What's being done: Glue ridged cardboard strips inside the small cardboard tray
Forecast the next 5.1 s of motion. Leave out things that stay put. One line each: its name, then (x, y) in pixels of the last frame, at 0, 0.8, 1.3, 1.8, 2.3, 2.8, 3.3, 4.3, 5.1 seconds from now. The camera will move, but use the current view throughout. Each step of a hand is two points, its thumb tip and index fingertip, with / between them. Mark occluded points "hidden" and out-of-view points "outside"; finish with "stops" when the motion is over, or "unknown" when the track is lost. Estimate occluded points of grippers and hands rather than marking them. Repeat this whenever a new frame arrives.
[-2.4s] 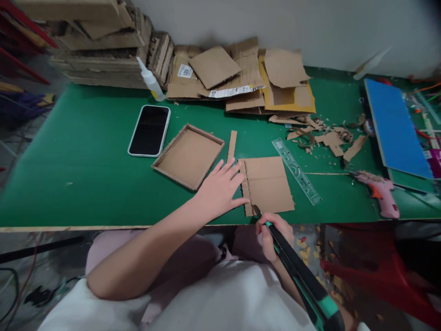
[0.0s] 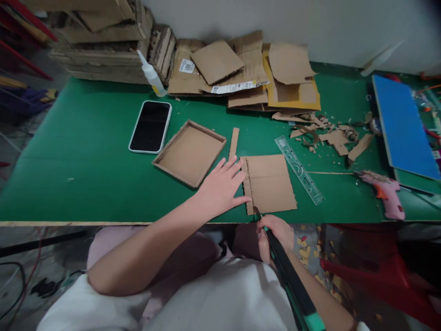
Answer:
black and green utility knife: (290, 275) (291, 274) (291, 274) (285, 276) (292, 278) (283, 278) (288, 285) (292, 287) (300, 288)
left hand: (250, 200)/(245, 176) (250, 200)/(245, 175) (251, 203)/(244, 175) (251, 205)/(244, 176) (253, 205)/(245, 176) (252, 205)/(244, 176) (253, 206)/(245, 176) (253, 206)/(244, 176) (254, 215)/(245, 175)

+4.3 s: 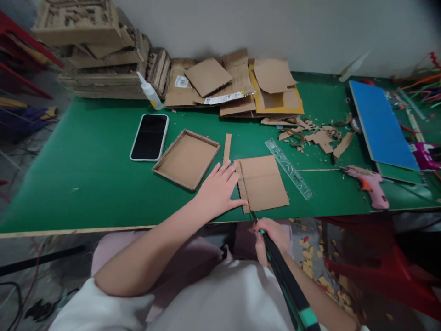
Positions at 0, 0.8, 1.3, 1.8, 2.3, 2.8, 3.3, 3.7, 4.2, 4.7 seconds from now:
square cardboard sheet: (261, 183) (261, 184) (262, 183) (262, 183) (262, 183) (262, 183) (259, 182) (256, 181) (257, 176) (280, 196)
black and green utility knife: (285, 274) (292, 274) (293, 276) (291, 275) (279, 276) (298, 264) (336, 237) (312, 217) (301, 215) (338, 229)
left hand: (247, 204)/(238, 177) (249, 213)/(239, 176) (250, 213)/(239, 176) unknown
right hand: (260, 234)/(255, 234) (262, 233)/(257, 232) (263, 235)/(258, 233) (263, 235)/(259, 232) (258, 235)/(253, 231) (265, 226)/(259, 225) (282, 212)/(277, 210) (291, 192)/(299, 180) (282, 191)/(286, 179) (309, 193)/(310, 180)

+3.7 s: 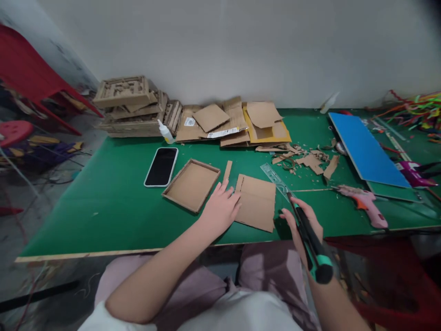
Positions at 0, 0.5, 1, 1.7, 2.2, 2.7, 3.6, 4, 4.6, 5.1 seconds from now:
square cardboard sheet: (253, 202) (253, 198) (274, 216) (265, 221) (264, 223) (265, 225) (273, 221) (274, 211) (252, 212) (240, 201)
black and green utility knife: (308, 236) (299, 235) (332, 248) (316, 256) (315, 257) (319, 257) (315, 267) (320, 262) (354, 268) (308, 221)
left hand: (239, 203)/(240, 197) (242, 197)/(232, 181) (254, 221)/(246, 222) (232, 197)/(238, 204) (229, 196)/(238, 202) (231, 195)/(241, 199) (261, 214)/(245, 191) (262, 219)/(259, 198) (262, 228)/(285, 213) (253, 213)/(263, 202)
right hand: (286, 212)/(292, 200) (278, 212)/(281, 200) (300, 213)/(301, 200) (291, 217)/(294, 207) (289, 220)/(293, 210) (291, 218)/(293, 208) (294, 226)/(301, 215) (304, 225)/(313, 214) (311, 211)/(313, 199) (294, 194)/(293, 179)

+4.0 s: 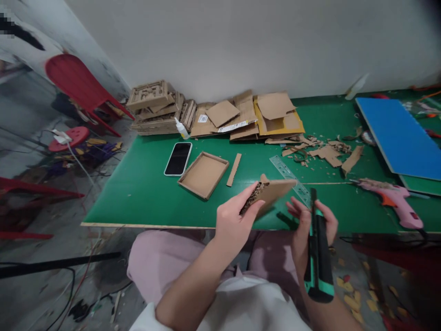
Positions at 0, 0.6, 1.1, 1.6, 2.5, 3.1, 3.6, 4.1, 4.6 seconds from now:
square cardboard sheet: (270, 195) (247, 193) (242, 187) (250, 186) (252, 191) stops
black and green utility knife: (319, 248) (340, 245) (310, 208) (330, 202) (300, 237) (304, 226) (291, 239) (288, 232) (288, 233)
left hand: (259, 202)/(257, 183) (258, 209)/(278, 195) (254, 198)/(264, 189) (264, 207)/(268, 203) (287, 226)/(280, 227) (312, 244)/(297, 249) (273, 207)/(268, 208) (273, 205)/(269, 206) (272, 205)/(270, 204)
right hand: (306, 212)/(317, 203) (304, 193)/(305, 181) (297, 182)/(296, 167) (298, 186)/(290, 180) (297, 220)/(293, 203) (305, 244)/(302, 220) (295, 249)/(294, 224) stops

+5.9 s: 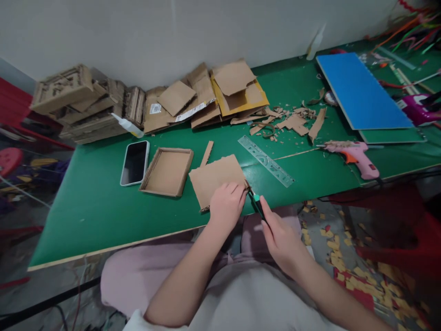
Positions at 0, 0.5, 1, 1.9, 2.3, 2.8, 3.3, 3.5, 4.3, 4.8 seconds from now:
black and green utility knife: (260, 208) (259, 206) (263, 212) (261, 209) (261, 211) (267, 214) (267, 215) (274, 210) (266, 213) (267, 215)
right hand: (266, 224)/(262, 198) (265, 220)/(260, 195) (269, 227)/(265, 201) (268, 224)/(263, 199) (267, 225)/(262, 200) (275, 228)/(267, 203) (277, 229)/(269, 204) (282, 228)/(274, 201) (276, 228)/(267, 203) (279, 233)/(268, 206)

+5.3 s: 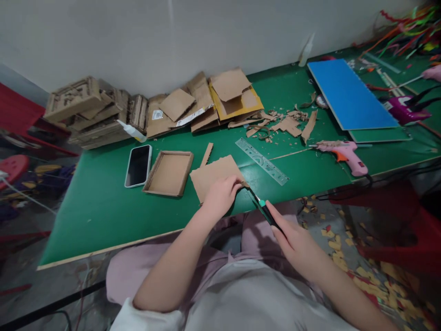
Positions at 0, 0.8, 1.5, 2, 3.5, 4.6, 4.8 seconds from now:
square cardboard sheet: (218, 180) (219, 179) (224, 184) (223, 180) (225, 174) stops
black and green utility knife: (266, 211) (261, 210) (278, 199) (273, 203) (264, 210) (265, 205) (265, 203)
left hand: (241, 184)/(242, 185) (240, 182)/(240, 183) (244, 166)/(247, 159) (244, 174)/(245, 165) (243, 173)/(244, 161) unknown
right hand: (275, 227)/(266, 202) (269, 224)/(261, 200) (280, 212)/(278, 188) (277, 215)/(271, 193) (275, 226)/(262, 209) (279, 218)/(262, 204) (277, 215)/(262, 202)

